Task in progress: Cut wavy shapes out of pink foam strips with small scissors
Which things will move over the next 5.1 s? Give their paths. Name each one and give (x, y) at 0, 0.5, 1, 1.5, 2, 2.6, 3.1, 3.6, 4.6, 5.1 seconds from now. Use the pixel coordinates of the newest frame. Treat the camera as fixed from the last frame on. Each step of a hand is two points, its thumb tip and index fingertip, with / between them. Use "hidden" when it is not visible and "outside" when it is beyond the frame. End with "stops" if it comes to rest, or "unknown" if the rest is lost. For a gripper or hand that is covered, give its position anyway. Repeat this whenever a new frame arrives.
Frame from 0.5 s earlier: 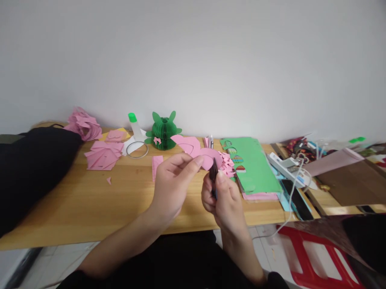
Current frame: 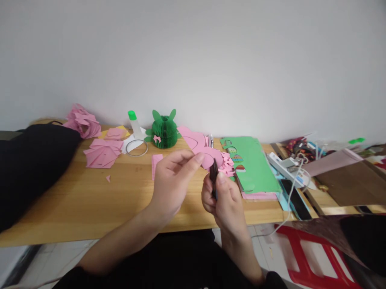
wavy pink foam strip: (201, 147) (206, 148) (207, 147) (205, 148) (206, 148) (207, 147) (210, 146) (213, 150) stops
left hand: (204, 156)/(202, 163) (210, 163)/(213, 170) (208, 161)/(214, 168) (207, 162)/(211, 169) (206, 163)/(207, 171) (204, 164)/(203, 173) (202, 161)/(203, 168) (207, 164)/(206, 171) stops

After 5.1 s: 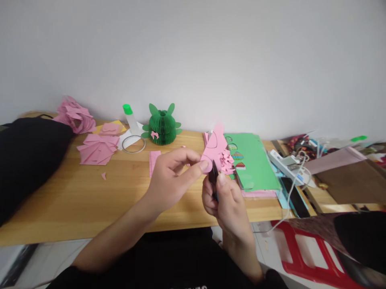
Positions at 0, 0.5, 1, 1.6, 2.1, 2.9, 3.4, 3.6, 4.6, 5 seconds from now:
small dark scissors: (213, 175) (213, 175) (212, 178) (210, 181) stops
wavy pink foam strip: (215, 149) (215, 150) (217, 153) (217, 158) (217, 159) (217, 160) (217, 163) (218, 165) (218, 169) (219, 171)
left hand: (207, 163)/(206, 169) (206, 163)/(205, 171) (205, 166)/(203, 175) (202, 171)/(200, 179) (202, 169)/(200, 180) (201, 169)/(202, 179) (199, 173)/(198, 182) stops
right hand: (218, 171)/(209, 194) (217, 172)/(209, 195) (216, 176)/(209, 199) (213, 179)/(210, 201) (212, 178)/(209, 201) (212, 180)/(211, 203) stops

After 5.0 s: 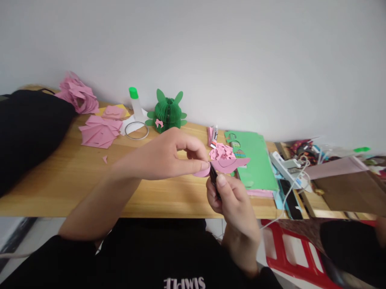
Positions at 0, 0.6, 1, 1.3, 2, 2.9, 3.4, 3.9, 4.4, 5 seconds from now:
small dark scissors: (213, 177) (215, 176) (213, 170) (222, 169) (235, 164) (253, 191) (244, 188) (257, 177) (218, 158) (240, 150)
wavy pink foam strip: (226, 165) (228, 165) (221, 157) (216, 151) (216, 159) (243, 182) (231, 184) (220, 179) (235, 128) (250, 131)
left hand: (204, 165)/(204, 174) (207, 165)/(208, 177) (205, 164)/(205, 172) (204, 161)/(206, 165) (200, 152)/(198, 157) (228, 155)/(226, 151) (219, 167)/(221, 171) (213, 169)/(208, 175) (215, 130)/(212, 139) (221, 132)/(220, 142)
right hand: (217, 174)/(214, 198) (219, 174)/(215, 198) (217, 166)/(212, 188) (230, 161)/(214, 181) (218, 165)/(218, 173) (243, 186)/(243, 191) (232, 191)/(232, 194) (244, 176)/(241, 182) (219, 162)/(205, 163) (246, 150)/(226, 165)

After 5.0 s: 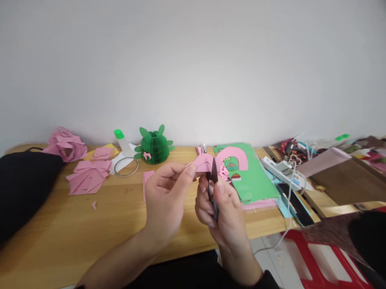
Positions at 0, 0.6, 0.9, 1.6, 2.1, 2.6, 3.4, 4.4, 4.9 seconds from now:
small dark scissors: (213, 178) (211, 177) (211, 178) (211, 180) (211, 183) (211, 185) (211, 185) (214, 187) (207, 199)
wavy pink foam strip: (218, 159) (215, 160) (214, 160) (215, 164) (216, 168) (216, 171) (217, 176) (218, 175) (201, 162)
left hand: (193, 165)/(195, 174) (192, 165)/(192, 175) (191, 165)/(192, 175) (190, 167)/(192, 176) (189, 167)/(193, 176) (188, 166)/(192, 177) (190, 165)/(195, 177) (200, 171)/(203, 180) (187, 163)/(188, 172)
right hand: (217, 179)/(205, 195) (215, 179)/(204, 196) (215, 178)/(204, 195) (214, 181)/(206, 200) (213, 184)/(205, 203) (214, 187)/(208, 208) (214, 189)/(211, 210) (218, 189)/(210, 208) (212, 195)/(201, 215)

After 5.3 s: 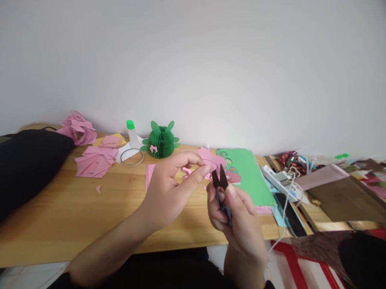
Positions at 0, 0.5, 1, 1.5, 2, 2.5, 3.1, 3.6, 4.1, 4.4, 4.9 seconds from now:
small dark scissors: (221, 185) (221, 184) (219, 185) (219, 186) (219, 186) (219, 191) (218, 192) (217, 193) (216, 193) stops
wavy pink foam strip: (214, 162) (213, 166) (212, 167) (213, 168) (213, 168) (214, 175) (211, 178) (210, 180) (209, 183) (208, 184) (204, 188)
left hand: (209, 167)/(208, 175) (209, 173)/(211, 182) (205, 174)/(206, 183) (206, 171)/(207, 181) (207, 173)/(207, 183) (207, 182)/(208, 190) (206, 184)/(206, 192) (205, 184)/(206, 193) (206, 184)/(208, 194) (207, 184)/(211, 193) (205, 186)/(206, 195)
right hand: (226, 183)/(211, 200) (225, 183)/(213, 202) (222, 185)/(211, 204) (222, 186)/(212, 206) (221, 188)/(215, 210) (223, 193)/(216, 212) (222, 195)/(216, 214) (220, 196)/(215, 215) (220, 196)/(215, 216) (219, 197)/(215, 217) (216, 196)/(217, 218)

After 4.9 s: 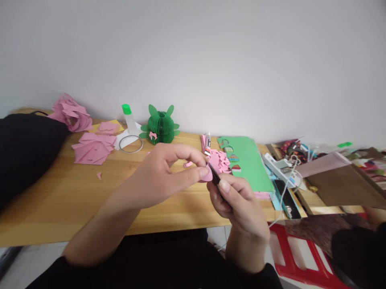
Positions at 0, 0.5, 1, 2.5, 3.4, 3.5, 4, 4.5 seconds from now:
small dark scissors: (216, 178) (213, 180) (212, 178) (247, 182) (195, 154) stops
wavy pink foam strip: (206, 173) (203, 177) (200, 183) (237, 172) (186, 158) stops
left hand: (208, 170)/(209, 179) (203, 172)/(202, 181) (201, 172)/(200, 180) (224, 154)/(223, 150) (182, 149)/(181, 144) (181, 150)/(181, 146) (179, 151)/(184, 148) (183, 150)/(182, 149)
right hand: (219, 181)/(220, 202) (217, 181)/(219, 204) (216, 180)/(219, 202) (238, 177)/(237, 183) (186, 155)/(186, 153) stops

